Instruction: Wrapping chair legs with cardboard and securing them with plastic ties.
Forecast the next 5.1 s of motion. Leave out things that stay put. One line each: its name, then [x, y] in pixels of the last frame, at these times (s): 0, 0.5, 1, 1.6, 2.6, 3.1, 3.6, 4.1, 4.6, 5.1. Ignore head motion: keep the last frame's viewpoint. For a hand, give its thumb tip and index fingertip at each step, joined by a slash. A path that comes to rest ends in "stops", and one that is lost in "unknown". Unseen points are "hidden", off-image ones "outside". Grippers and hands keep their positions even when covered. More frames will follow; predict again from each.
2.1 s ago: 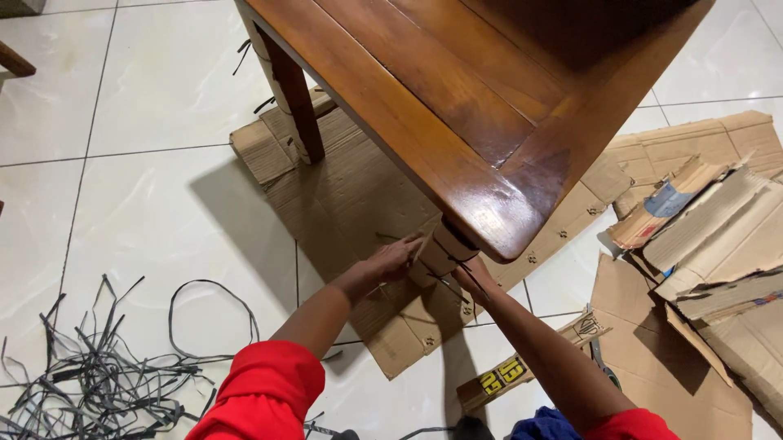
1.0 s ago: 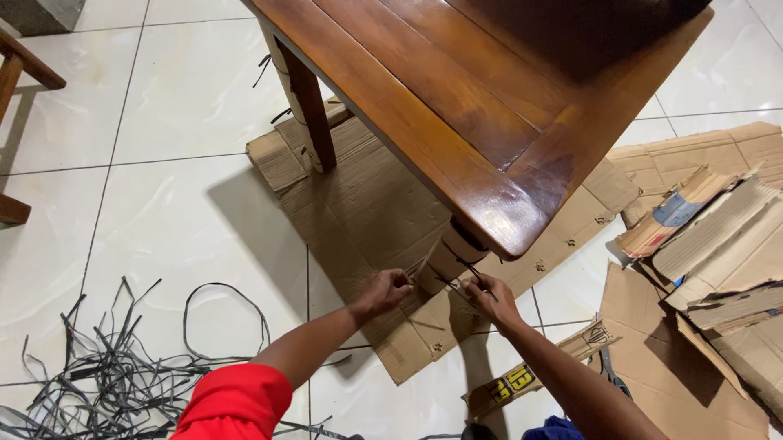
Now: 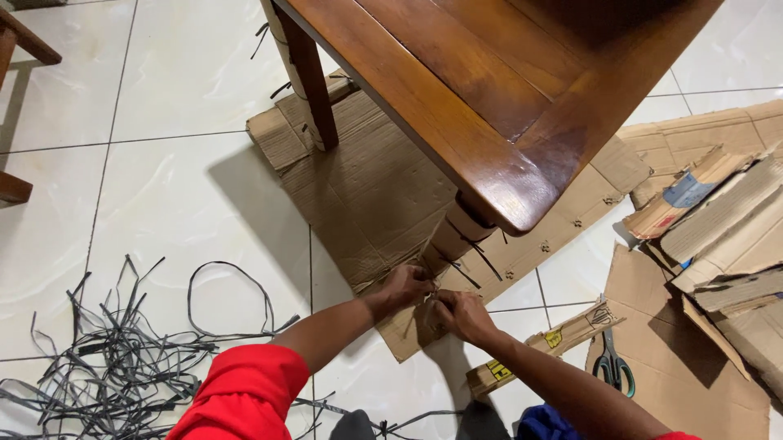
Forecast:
black plastic tie: [432, 293] [433, 283] [431, 285] [434, 277] [435, 278] [435, 281] [437, 265] [439, 268] [437, 275] [435, 267]
left hand: [435, 285]/[433, 286] [431, 297]/[431, 291] [428, 300]/[429, 297] [430, 271]/[426, 272] [431, 280]/[428, 270] [422, 285]/[422, 283] [415, 265]/[415, 261] [412, 275]/[412, 278] [427, 279]/[427, 278] [426, 268]/[429, 268]
right hand: [434, 304]/[435, 310] [436, 282]/[437, 289] [437, 292]/[439, 294] [438, 285]/[441, 284] [437, 288]/[444, 289] [441, 291]/[445, 281] [455, 282]/[450, 275] [460, 283]/[452, 274] [442, 283]/[445, 282] [440, 278]/[439, 272]

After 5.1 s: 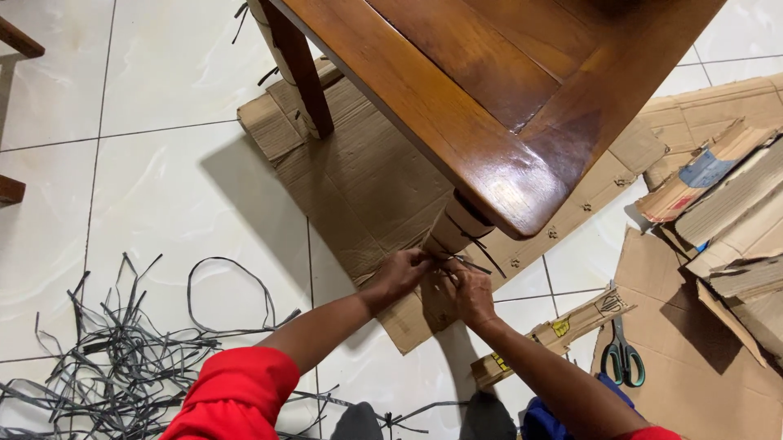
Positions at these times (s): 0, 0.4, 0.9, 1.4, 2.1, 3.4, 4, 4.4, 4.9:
left hand: [428, 265]/[431, 265] [426, 265]/[429, 267] [432, 267]/[434, 270] [428, 265]/[429, 269] [432, 262]/[434, 267] [429, 271]/[430, 261] [428, 265]/[425, 267] [434, 262]/[426, 262] [409, 242]/[406, 238]
right hand: [442, 277]/[441, 270] [442, 274]/[440, 274] [439, 269]/[442, 267] [439, 272]/[439, 272] [443, 274]/[444, 271] [440, 272]/[442, 280] [442, 275]/[441, 272] [452, 281]/[451, 281] [468, 283]/[468, 279]

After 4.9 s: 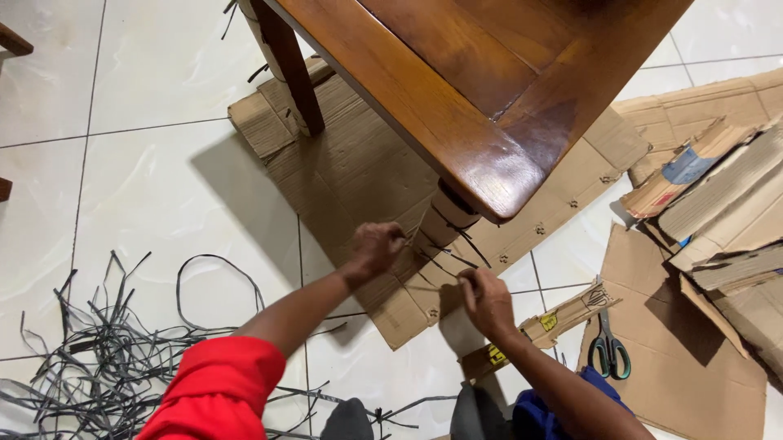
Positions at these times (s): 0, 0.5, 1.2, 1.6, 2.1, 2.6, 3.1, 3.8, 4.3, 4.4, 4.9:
wooden chair: [483, 55] [483, 55] outside outside outside outside [423, 16] [443, 32] [444, 38] [363, 53] [363, 53]
flat cardboard mat with paw prints: [384, 188] [384, 188] [384, 188] [384, 188] [400, 185] [401, 219] [404, 229] [423, 235] stops
left hand: [404, 241]/[401, 238] [287, 137]/[291, 127] outside outside outside [187, 118]/[133, 118] [199, 158]/[162, 133] [205, 180]/[163, 167] [598, 266]/[607, 260] [601, 275]/[614, 270] [505, 310]/[508, 299]
right hand: [461, 281]/[461, 278] [573, 190]/[582, 155] [513, 158]/[530, 109] [522, 163]/[548, 100] [645, 102]/[622, 64] [680, 98]/[656, 94] [698, 102]/[647, 92] [723, 130]/[666, 119] [780, 142]/[689, 123] [718, 169]/[670, 149] [651, 315]/[638, 317]

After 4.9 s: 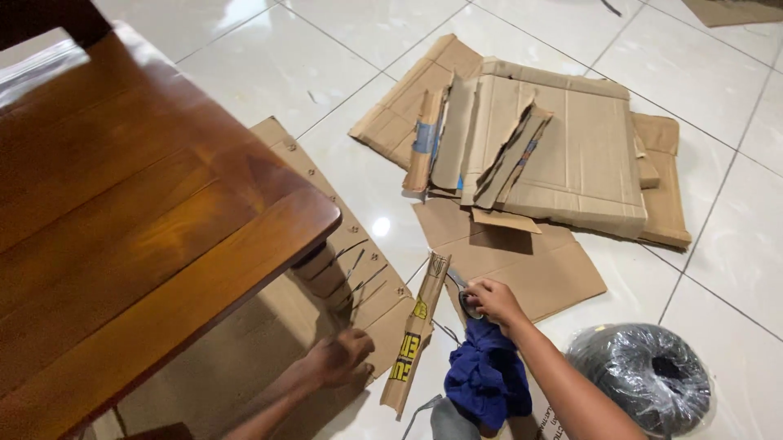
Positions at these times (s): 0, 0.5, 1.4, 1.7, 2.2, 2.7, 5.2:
large creased cardboard sheet: [557, 149] [557, 149] [557, 149] [557, 149] [557, 149] [574, 146] [154, 387]
folded cardboard strip with red and blue tape: [514, 156] [514, 156] [523, 172] [462, 205] [438, 240] stops
left hand: [368, 367]/[366, 353] [345, 377]/[343, 367] [336, 372]/[346, 344] [341, 370]/[348, 348] [346, 369]/[346, 346] [346, 364]/[356, 336] outside
right hand: [470, 289]/[465, 295] [499, 242]/[498, 239] [488, 199]/[492, 192] [456, 244]/[452, 241] [500, 208]/[500, 206] [502, 199]/[494, 207] [480, 414]/[444, 352]

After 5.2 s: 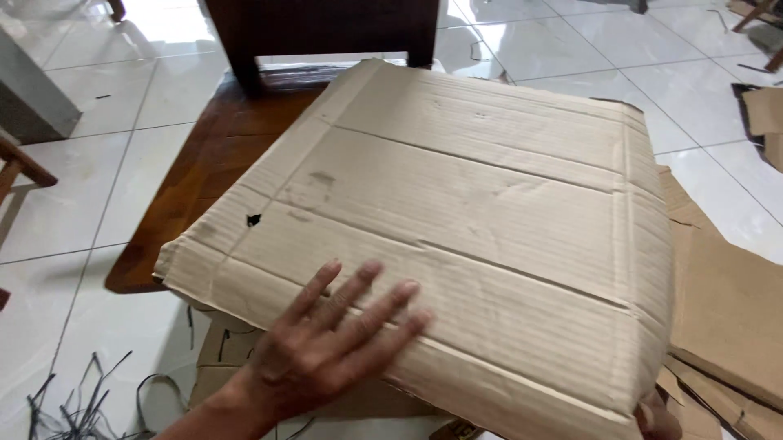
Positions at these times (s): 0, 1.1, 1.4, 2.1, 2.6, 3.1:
large creased cardboard sheet: [440, 238] [314, 188] [327, 188] stops
left hand: [395, 339]/[421, 316] [259, 233]/[248, 196] [200, 176]/[168, 177] [200, 150]/[180, 185] [196, 144]/[177, 187] [191, 145]/[189, 182]
right hand: outside/[608, 376] [448, 279]/[466, 215] [465, 231]/[490, 188] [463, 169]/[486, 190] [471, 171]/[500, 178] [472, 177]/[481, 168]

